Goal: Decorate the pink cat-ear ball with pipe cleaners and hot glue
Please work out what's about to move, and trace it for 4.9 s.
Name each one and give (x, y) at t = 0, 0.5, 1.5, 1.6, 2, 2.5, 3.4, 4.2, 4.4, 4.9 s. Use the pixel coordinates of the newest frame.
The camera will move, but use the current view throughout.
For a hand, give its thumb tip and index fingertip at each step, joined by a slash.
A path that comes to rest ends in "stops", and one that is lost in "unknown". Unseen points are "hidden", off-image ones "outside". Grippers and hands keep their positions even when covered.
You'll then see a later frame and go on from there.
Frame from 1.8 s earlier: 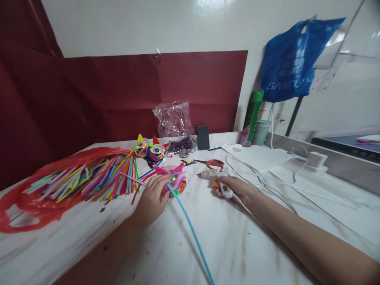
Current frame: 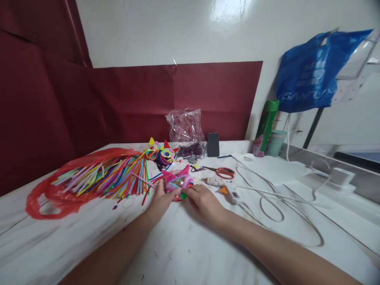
pink cat-ear ball: (178, 184) (179, 186) (181, 186) (180, 187) (182, 191) (184, 189) (182, 193) (186, 195) stops
light blue pipe cleaner: (177, 186) (177, 187) (179, 189) (178, 189) (223, 220) (218, 218) (241, 247) (188, 188) (188, 188) (229, 187)
left hand: (180, 187)/(173, 179) (179, 186)/(171, 178) (182, 190)/(176, 178) (181, 190)/(176, 177) (182, 189)/(176, 178) (185, 195)/(175, 177) (183, 187)/(177, 181) (185, 188)/(179, 181) (186, 190)/(180, 181) (186, 194)/(180, 181)
right hand: (191, 197)/(181, 194) (192, 197)/(187, 198) (192, 198)/(185, 198) (191, 198)/(185, 199) (191, 190)/(191, 178) (193, 190)/(190, 183) (192, 201)/(188, 199) (196, 195)/(189, 199) (197, 195)/(189, 200) (197, 193)/(194, 196)

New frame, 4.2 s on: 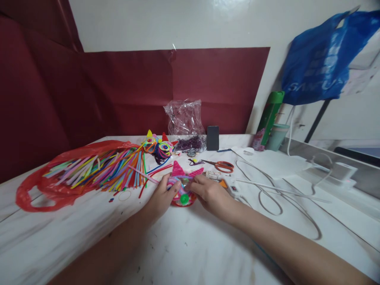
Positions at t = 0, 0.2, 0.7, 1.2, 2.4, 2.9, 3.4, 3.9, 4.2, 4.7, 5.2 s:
light blue pipe cleaner: (185, 181) (185, 182) (228, 181) (233, 188) (234, 193) (235, 194) (239, 196) (243, 196) stops
left hand: (182, 181)/(177, 174) (183, 183)/(177, 174) (183, 188)/(177, 175) (184, 189)/(177, 174) (180, 188)/(176, 176) (180, 189)/(175, 176) (180, 191)/(174, 175) (173, 183)/(173, 175) (179, 187)/(175, 175) stops
right hand: (194, 189)/(186, 193) (195, 189)/(186, 194) (195, 187)/(192, 190) (193, 187)/(192, 189) (194, 184)/(195, 187) (193, 185)/(197, 187) (193, 186)/(197, 185) stops

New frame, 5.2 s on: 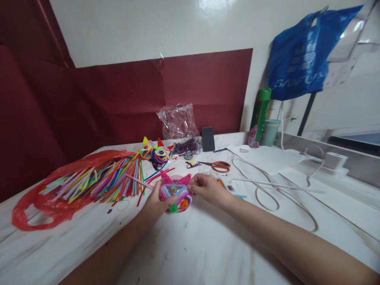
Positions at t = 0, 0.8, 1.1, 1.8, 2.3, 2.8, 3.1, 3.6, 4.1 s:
light blue pipe cleaner: (238, 196) (227, 188) (226, 189) (227, 190) (219, 189) (224, 194) (226, 203) (224, 197) (226, 203)
left hand: (177, 195)/(172, 182) (176, 200)/(171, 183) (177, 202)/(171, 182) (179, 206)/(167, 178) (180, 199)/(166, 178) (177, 196)/(165, 176) (178, 197)/(164, 176) (181, 196)/(166, 177) unknown
right hand: (189, 187)/(192, 187) (189, 197)/(193, 200) (188, 195)/(194, 198) (189, 193)/(192, 192) (188, 196)/(187, 194) (185, 197)/(186, 201) (187, 199)/(187, 202) (188, 196)/(188, 200) (188, 196)/(189, 200)

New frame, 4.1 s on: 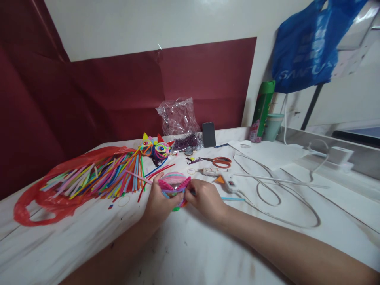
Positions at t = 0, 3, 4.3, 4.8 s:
pink cat-ear ball: (173, 189) (160, 183) (161, 185) (165, 188)
light blue pipe cleaner: (226, 199) (194, 170) (196, 173) (207, 186)
red-handled scissors: (217, 162) (217, 159) (196, 187) (193, 191)
right hand: (188, 191)/(189, 196) (213, 154)/(213, 150) (193, 190)/(191, 184) (192, 191)/(192, 190)

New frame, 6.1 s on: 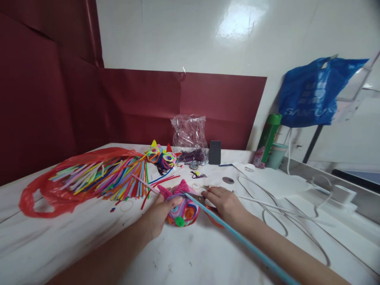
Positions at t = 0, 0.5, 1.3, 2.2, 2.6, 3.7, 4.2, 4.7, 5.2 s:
pink cat-ear ball: (181, 207) (185, 211) (182, 204) (179, 202) (180, 203) (179, 203) (180, 203) (183, 198) (182, 198)
light blue pipe cleaner: (233, 232) (245, 214) (222, 218) (245, 197) stops
red-handled scissors: (205, 206) (207, 210) (219, 193) (253, 193) stops
left hand: (183, 197)/(178, 188) (189, 203)/(177, 189) (184, 198)/(176, 186) (183, 199)/(170, 183) (187, 204)/(171, 182) (186, 203)/(171, 184) (186, 203)/(173, 184) (182, 197)/(176, 183) (182, 200)/(176, 185)
right hand: (204, 204)/(201, 199) (207, 206)/(202, 204) (215, 191)/(212, 187) (206, 202)/(196, 198) (195, 216)/(186, 205) (197, 218)/(185, 205) (196, 214)/(186, 204) (200, 205)/(192, 194) (198, 207)/(191, 193)

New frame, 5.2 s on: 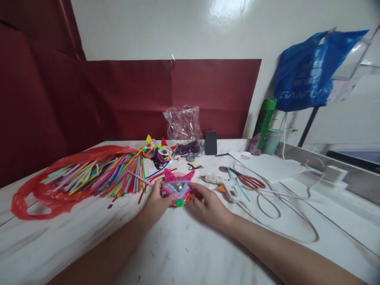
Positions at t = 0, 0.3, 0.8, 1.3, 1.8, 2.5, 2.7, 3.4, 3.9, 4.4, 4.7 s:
right hand: (193, 197)/(186, 185) (192, 198)/(185, 185) (193, 198)/(185, 186) (192, 197)/(185, 185) (192, 199)/(185, 185) (188, 200)/(186, 188) (189, 200)/(187, 188) (191, 194)/(191, 187) (190, 198)/(189, 190) (190, 194)/(191, 194) (191, 192)/(193, 196)

